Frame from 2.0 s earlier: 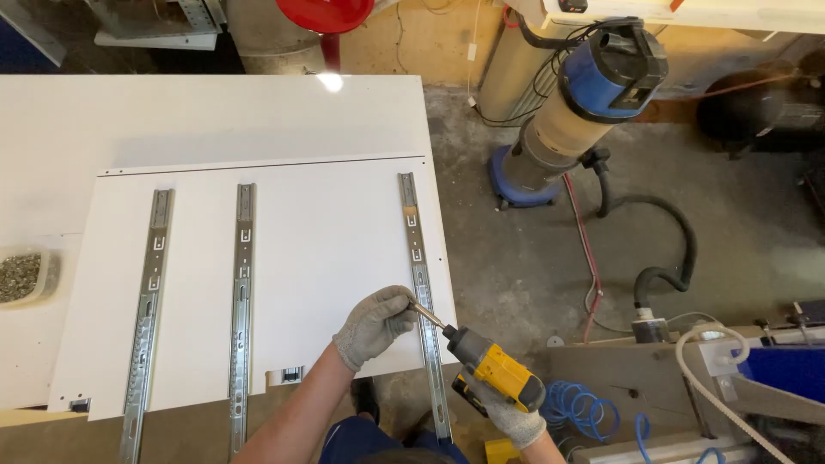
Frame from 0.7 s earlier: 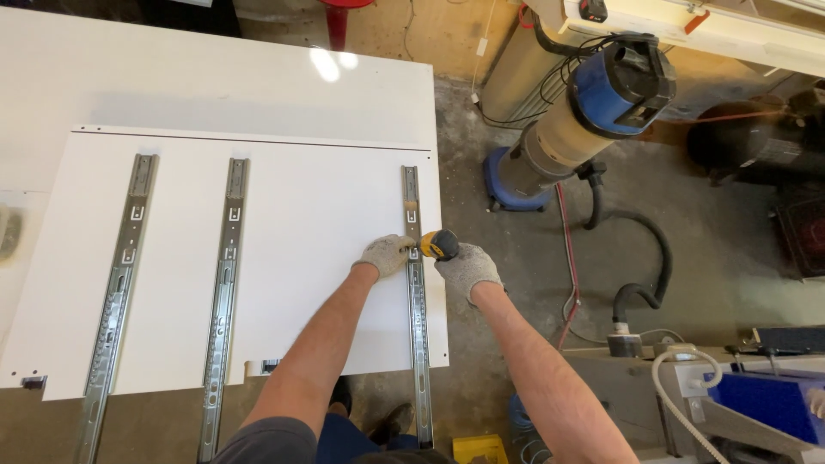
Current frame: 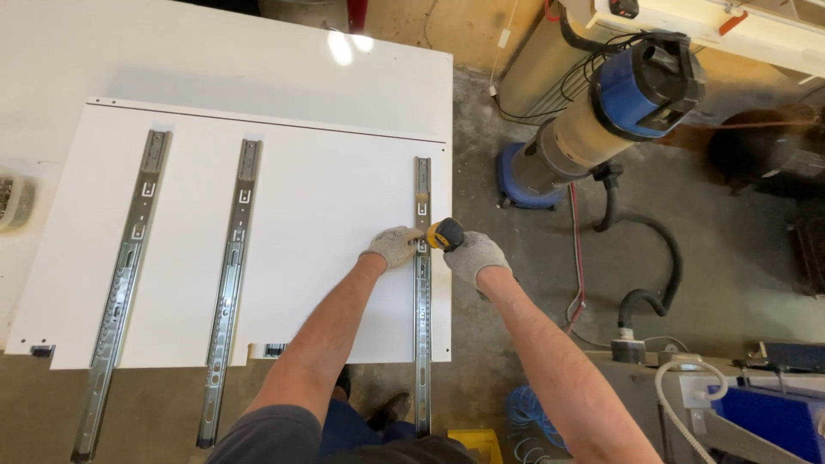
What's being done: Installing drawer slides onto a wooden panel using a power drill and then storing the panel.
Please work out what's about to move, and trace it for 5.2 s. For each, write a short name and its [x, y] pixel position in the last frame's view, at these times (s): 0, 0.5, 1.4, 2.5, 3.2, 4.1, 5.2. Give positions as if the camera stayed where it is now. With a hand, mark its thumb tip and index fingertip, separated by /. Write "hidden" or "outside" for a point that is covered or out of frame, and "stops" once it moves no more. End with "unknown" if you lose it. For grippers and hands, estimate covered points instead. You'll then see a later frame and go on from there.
yellow and black cordless drill: [446, 236] [446, 232] [464, 245] [469, 257] [460, 252] [452, 251] [447, 240]
right hand: [448, 260]/[449, 258] [451, 257]/[453, 258] [463, 262]/[467, 257] [463, 280]/[472, 271] [452, 271]/[459, 265] [448, 270]/[452, 269] [453, 255]/[455, 256]

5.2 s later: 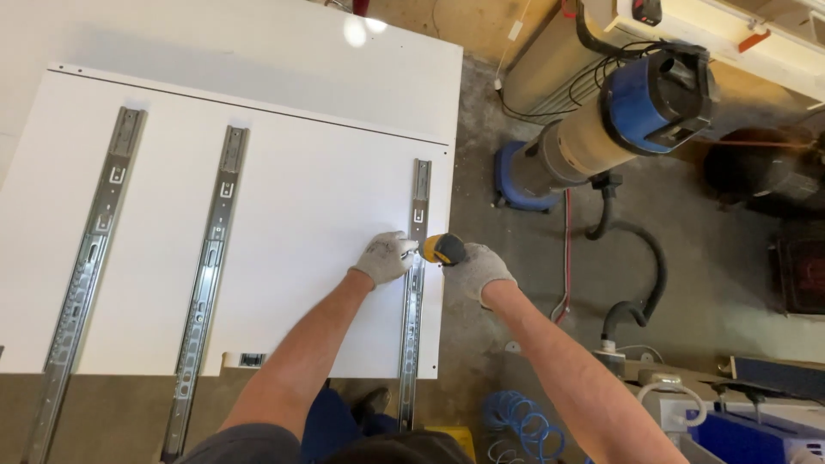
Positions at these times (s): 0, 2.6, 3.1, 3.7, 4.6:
yellow and black cordless drill: [443, 250] outside outside outside outside
white wooden panel with drawer slides: [232, 229] [232, 229] [232, 229] [232, 229] [218, 251]
metal drawer slide: [86, 268] [86, 268] [86, 268] [123, 243] [104, 258]
left hand: [411, 256]/[414, 254] outside outside outside [96, 170]/[105, 151]
right hand: [448, 267]/[450, 267] outside [33, 387]/[38, 386] [117, 148]/[124, 140] [99, 196]/[111, 199]

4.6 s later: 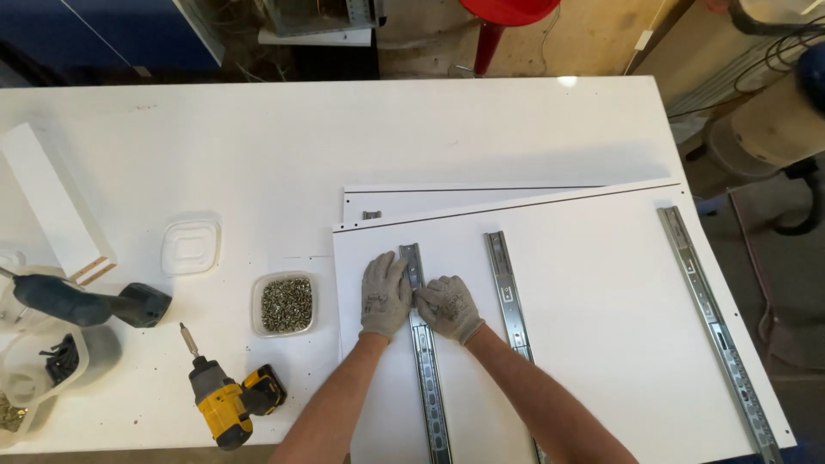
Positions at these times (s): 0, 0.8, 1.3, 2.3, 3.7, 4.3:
metal drawer slide: [514, 329] [514, 329] [521, 362] [512, 349] [527, 340] [527, 340]
left hand: [403, 277]/[404, 258] [416, 272]/[403, 250] [447, 277]/[434, 256] [502, 257]/[489, 231] [570, 245]/[559, 227] [679, 221]/[650, 209]
right hand: [416, 300]/[419, 300] [426, 303]/[426, 304] [512, 278]/[503, 264] [508, 297]/[505, 295] [716, 261]/[707, 249] [681, 250]/[667, 247]

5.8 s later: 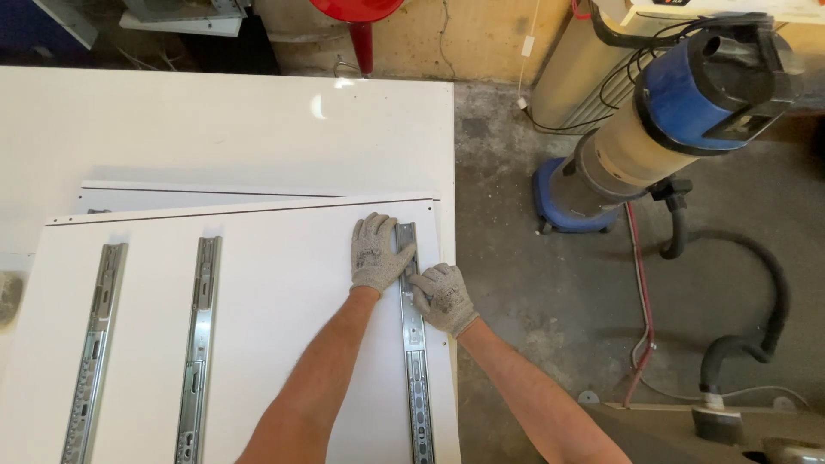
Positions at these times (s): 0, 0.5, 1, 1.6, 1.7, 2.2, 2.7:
left hand: [413, 244]/[396, 221] [408, 250]/[398, 220] [407, 252]/[399, 220] [399, 243]/[395, 218] [399, 240]/[394, 218] [384, 422]/[386, 372] outside
right hand: [415, 291]/[411, 286] [414, 290]/[410, 285] [413, 292]/[411, 289] [412, 286]/[408, 279] [420, 288]/[412, 276] [349, 428]/[347, 402] outside

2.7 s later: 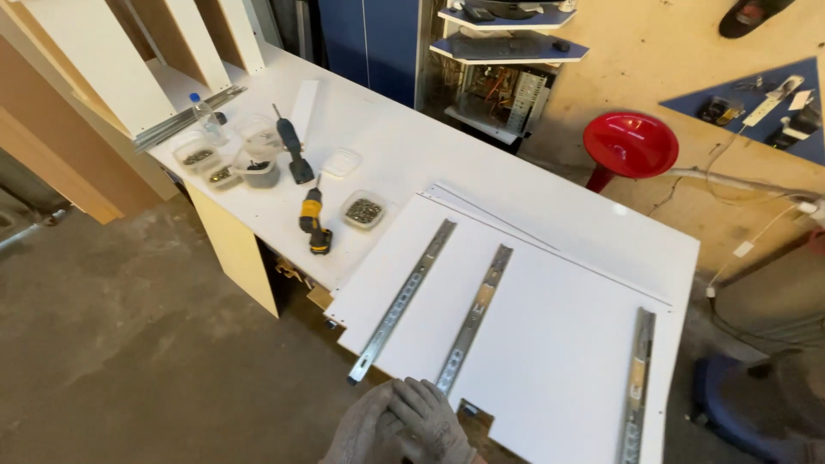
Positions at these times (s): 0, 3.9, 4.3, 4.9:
yellow and black cordless drill: [313, 219] hidden hidden [242, 225]
left hand: [372, 394]/[396, 387] [219, 189]/[224, 193] [218, 186]/[224, 189] [221, 155]/[225, 153]

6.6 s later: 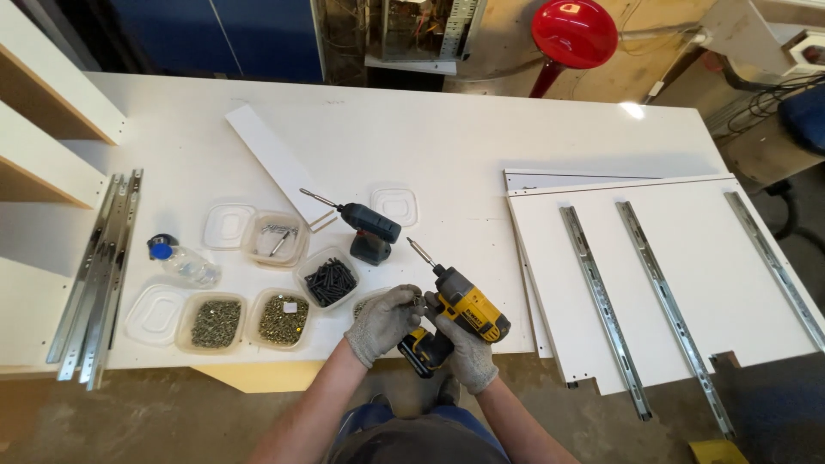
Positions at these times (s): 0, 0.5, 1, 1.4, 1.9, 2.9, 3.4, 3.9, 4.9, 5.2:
yellow and black cordless drill: [464, 311] [504, 327] [527, 352] [606, 362] [697, 369] [693, 333] [691, 303] [696, 266] [617, 183] [615, 183]
small metal screw: [419, 299] [283, 307] [317, 302] [508, 289] [619, 303] [626, 275] [624, 254] [621, 248] hidden hidden
left hand: [413, 293]/[415, 293] [284, 304]/[282, 309] [314, 299]/[319, 303] [501, 286]/[506, 289] [614, 298]/[616, 296] [623, 270]/[622, 270] [622, 255]/[623, 250] [620, 251]/[622, 254] [564, 208]/[570, 207] [563, 211]/[568, 209]
right hand: [440, 318]/[435, 296] [475, 331]/[475, 313] [497, 350]/[495, 356] [574, 360]/[581, 372] [675, 372]/[674, 367] [676, 341]/[679, 327] [672, 309]/[678, 307] [685, 281]/[688, 278] [621, 193]/[622, 193] [619, 198]/[621, 202]

